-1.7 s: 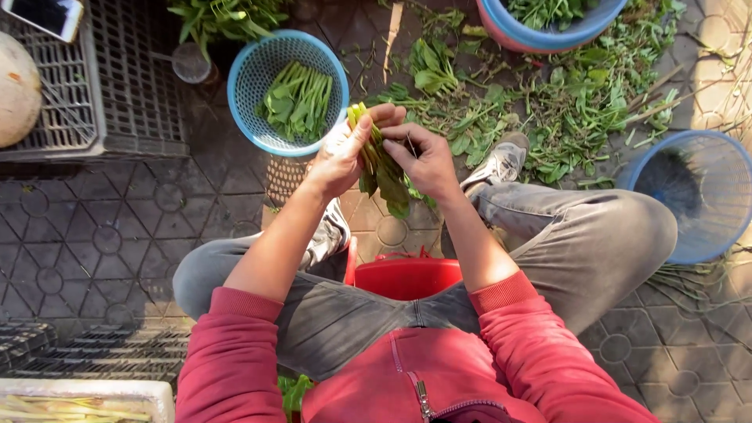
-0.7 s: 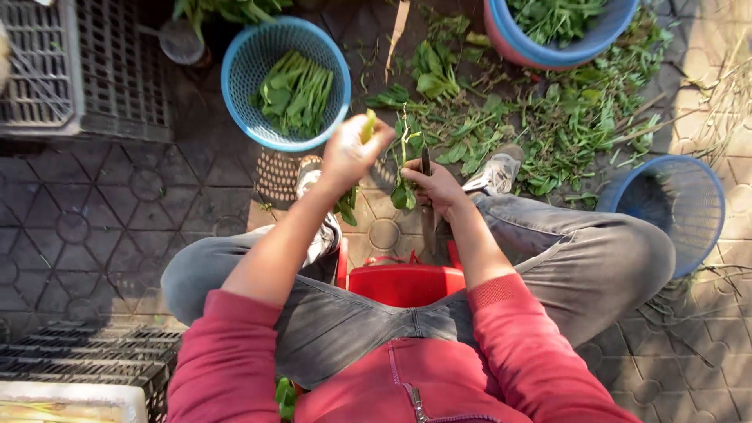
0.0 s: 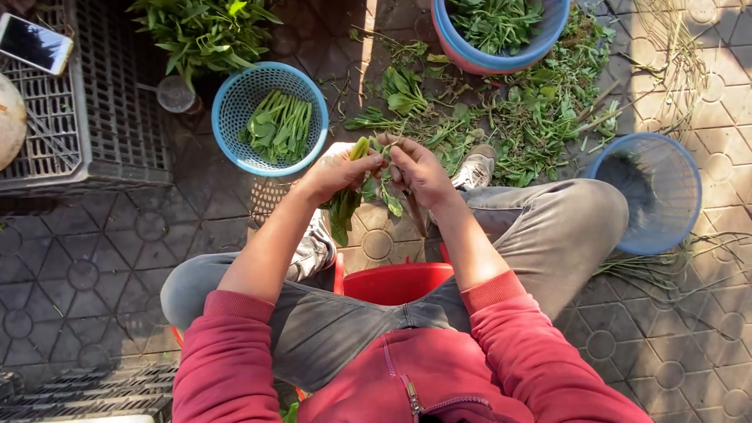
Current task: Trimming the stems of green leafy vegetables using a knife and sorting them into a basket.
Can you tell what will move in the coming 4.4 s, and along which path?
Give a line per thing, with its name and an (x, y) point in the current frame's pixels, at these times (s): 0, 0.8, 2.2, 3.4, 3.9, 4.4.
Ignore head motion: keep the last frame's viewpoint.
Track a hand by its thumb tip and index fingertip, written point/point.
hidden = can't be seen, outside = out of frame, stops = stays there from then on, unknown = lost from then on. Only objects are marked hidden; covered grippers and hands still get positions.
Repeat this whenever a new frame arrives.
knife with dark handle: (414, 206) hidden hidden (401, 192) (400, 193) (399, 171)
bunch of leafy greens: (349, 188) (345, 185) (264, 113) (356, 192) (354, 183) (365, 183)
leafy green sprig: hidden hidden (394, 193) (375, 175) (372, 167) hidden
left hand: (386, 159)/(383, 164) (384, 159)/(377, 164) (240, 84)/(265, 86) (384, 154)/(380, 157) (369, 139)/(368, 142) (352, 136)/(377, 126)
right hand: (393, 150)/(385, 139) (414, 130)/(411, 130) (395, 214)/(403, 205) (388, 149)/(385, 121) (368, 162)/(380, 150) (375, 150)/(374, 149)

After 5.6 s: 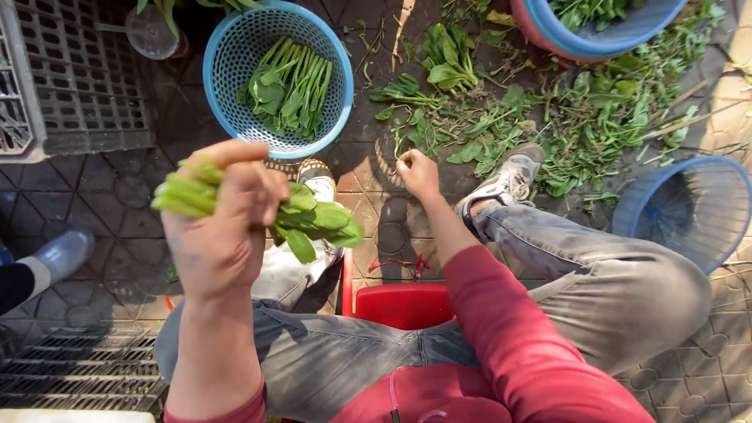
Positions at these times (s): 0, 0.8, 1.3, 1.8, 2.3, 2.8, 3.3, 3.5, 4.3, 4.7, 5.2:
knife with dark handle: hidden (449, 231) (432, 222) (441, 227) (446, 219) (451, 172) (454, 136) (456, 181) (447, 223) (443, 221) (438, 213)
bunch of leafy greens: (261, 207) (357, 222) (375, 229) (387, 209) (390, 219) (260, 211) (288, 199) (322, 168) (329, 165) (345, 176) (383, 201)
leafy green sprig: (399, 139) (415, 202) (417, 224) (419, 186) hidden hidden hidden hidden hidden hidden hidden
leafy green sprig: (402, 92) (402, 92) (402, 92) (402, 92) (402, 92) (402, 92) (402, 101) (387, 150) (398, 159) (409, 178) (402, 200)
left hand: (252, 165)/(261, 152) (410, 180)/(392, 194) (430, 205)/(418, 209) (405, 156)/(407, 159) (391, 175)/(403, 178) (224, 191)/(248, 187) (325, 169)/(324, 158) (376, 161)/(380, 171) (378, 165)/(380, 172) (391, 183)/(394, 186) (390, 152)/(393, 145)
right hand: (399, 161)/(401, 166) (459, 170)/(432, 150) (461, 143)/(442, 139) (415, 177)/(421, 165) (430, 163)/(422, 155) (447, 110)/(441, 105) (429, 133)/(433, 137) (420, 175)/(420, 168) (441, 177)/(430, 155) (451, 157)/(438, 152) (402, 190)/(405, 178)

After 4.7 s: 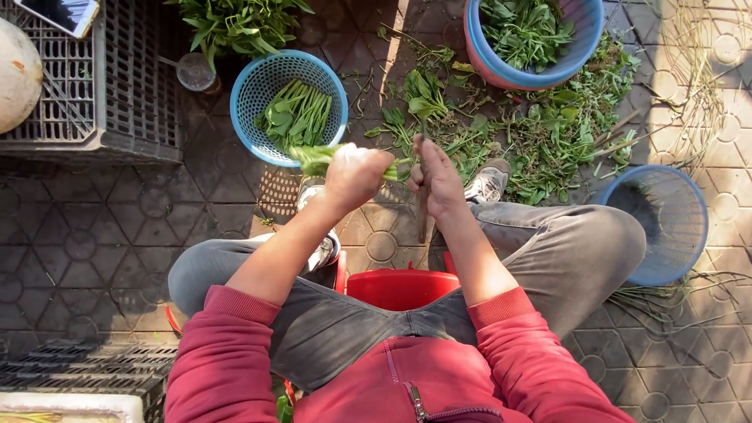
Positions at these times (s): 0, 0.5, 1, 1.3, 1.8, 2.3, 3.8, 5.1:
knife with dark handle: (423, 197) (417, 184) (447, 174) (438, 168) (426, 159) (439, 174) (412, 192) hidden
bunch of leafy greens: (341, 161) (372, 177) (342, 145) (298, 119) (302, 136) (355, 161) (371, 188) (271, 106)
leafy green sprig: (394, 163) (387, 178) hidden hidden hidden hidden hidden hidden
leafy green sprig: hidden hidden (400, 120) (400, 120) (389, 143) (400, 154) (386, 182) hidden
left hand: (379, 168)/(381, 170) (376, 133)/(379, 133) (341, 104)/(347, 122) (275, 92)/(289, 103) (314, 112)/(318, 108) (400, 157)/(399, 149) (391, 145)/(386, 148) (279, 77)/(291, 76)
right hand: (425, 140)/(415, 139) (386, 163)/(389, 155) (446, 125)/(448, 125) (430, 151)/(429, 149) (408, 149)/(406, 154) (417, 147)/(412, 147) (382, 167)/(398, 154) (388, 184)/(390, 186)

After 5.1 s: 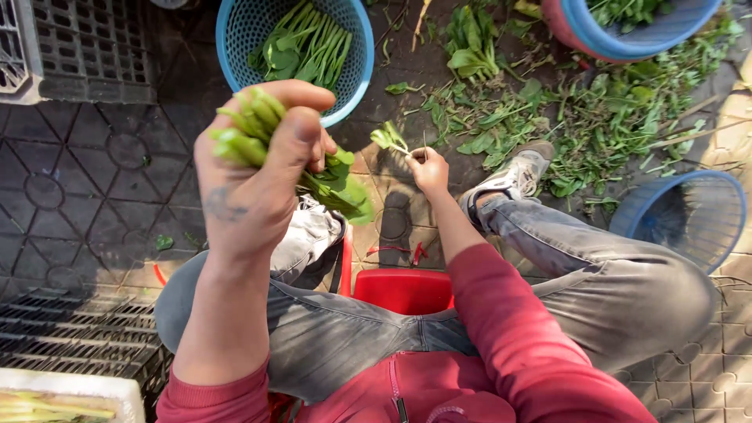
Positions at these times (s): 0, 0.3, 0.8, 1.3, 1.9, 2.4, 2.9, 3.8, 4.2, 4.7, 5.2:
knife with dark handle: hidden hidden (460, 211) (452, 212) (448, 208) (467, 205) (446, 173) (371, 62) (382, 115) (330, 88) (327, 81)
bunch of leafy greens: (294, 155) (338, 160) (373, 203) (393, 234) (410, 224) (417, 236) (413, 266) (305, 87) (281, 38) (298, 35) (288, 33)
leafy green sprig: (392, 141) (405, 157) (433, 153) (437, 182) (433, 188) hidden hidden hidden hidden hidden hidden
left hand: (310, 112)/(325, 100) (398, 149)/(398, 149) (426, 166)/(416, 174) (446, 200)/(434, 204) (437, 157)/(435, 146) (434, 169)/(433, 177) (455, 224)/(446, 214) (317, 112)/(297, 67) (289, 66)/(276, 49) (309, 57)/(287, 31) (296, 30)/(281, 14)
right hand: (407, 156)/(410, 157) (432, 158)/(432, 146) (466, 167)/(443, 163) (482, 137)/(470, 128) (435, 172)/(435, 161) (465, 155)/(467, 151) (419, 185)/(420, 168) (324, 4)/(329, 11) (365, 66)/(364, 79) (313, 47)/(318, 46) (312, 38)/(313, 38)

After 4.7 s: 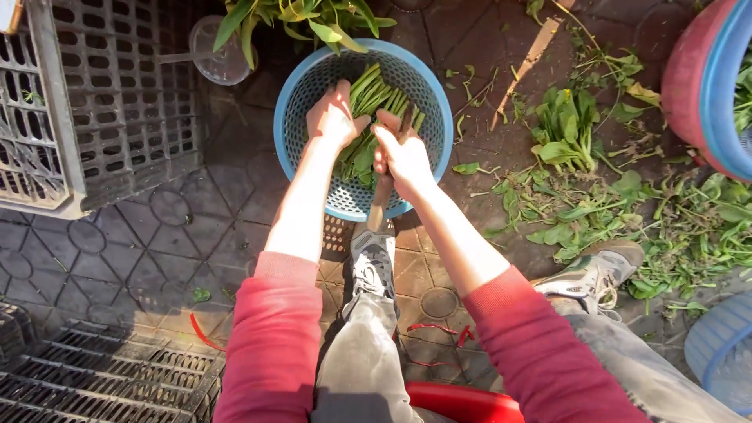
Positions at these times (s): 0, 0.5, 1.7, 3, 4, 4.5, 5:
knife with dark handle: (390, 169) (386, 155) (384, 162) (407, 183) (499, 274) (553, 327) (542, 374)
bunch of leafy greens: (358, 103) (351, 110) (357, 119) (337, 131) stops
thick-stemmed leafy green sprig: (564, 132) (564, 132) (564, 132) (564, 132) (492, 186) (484, 292) (485, 283)
left hand: (367, 119)/(345, 87) (357, 94)/(341, 73) (357, 98)/(360, 90) (365, 100)/(349, 98) (312, 274)/(304, 260) (481, 352)/(482, 373) (511, 323)/(491, 322)
right hand: (377, 127)/(380, 118) (375, 112)/(375, 103) (370, 120)/(376, 106) (399, 140)/(394, 126) (506, 223)/(508, 222) (529, 294)/(524, 292) (564, 353)/(551, 301)

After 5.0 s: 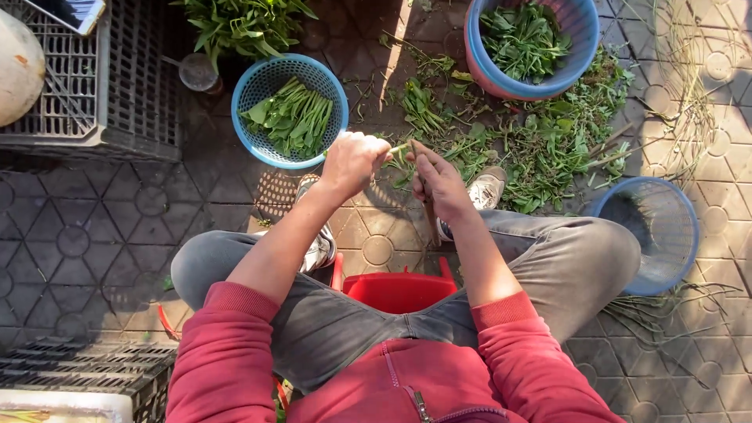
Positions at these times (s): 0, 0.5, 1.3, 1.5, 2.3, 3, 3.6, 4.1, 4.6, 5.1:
knife with dark handle: (425, 195) (426, 200) (431, 196) (434, 195) hidden hidden (422, 203) (417, 216) (407, 200) (404, 186)
thick-stemmed leafy green sprig: (378, 153) (398, 153) (406, 183) (393, 162) (294, 86) (351, 137) (352, 139) (370, 181) (371, 176) (381, 165)
leafy green sprig: hidden hidden (388, 142) (388, 148) (387, 161) (408, 151) (405, 146) (390, 177) (382, 181) (385, 174)
left hand: (389, 153)/(380, 161) (406, 158)/(398, 161) (418, 179)/(418, 183) (400, 167)/(392, 165) (311, 91)/(311, 90) (397, 157)/(391, 157) (400, 152)/(395, 157) (394, 177)/(397, 176) (392, 153)/(393, 151) (380, 135)/(395, 132)
right hand: (421, 155)/(413, 142) (425, 154)/(415, 148) (437, 137)/(428, 142) (419, 153)/(417, 163) (404, 186)/(412, 177) (423, 146)/(429, 137) (422, 151)/(419, 156) (414, 150)/(416, 161) (380, 162)/(392, 158) (384, 153)/(384, 147)

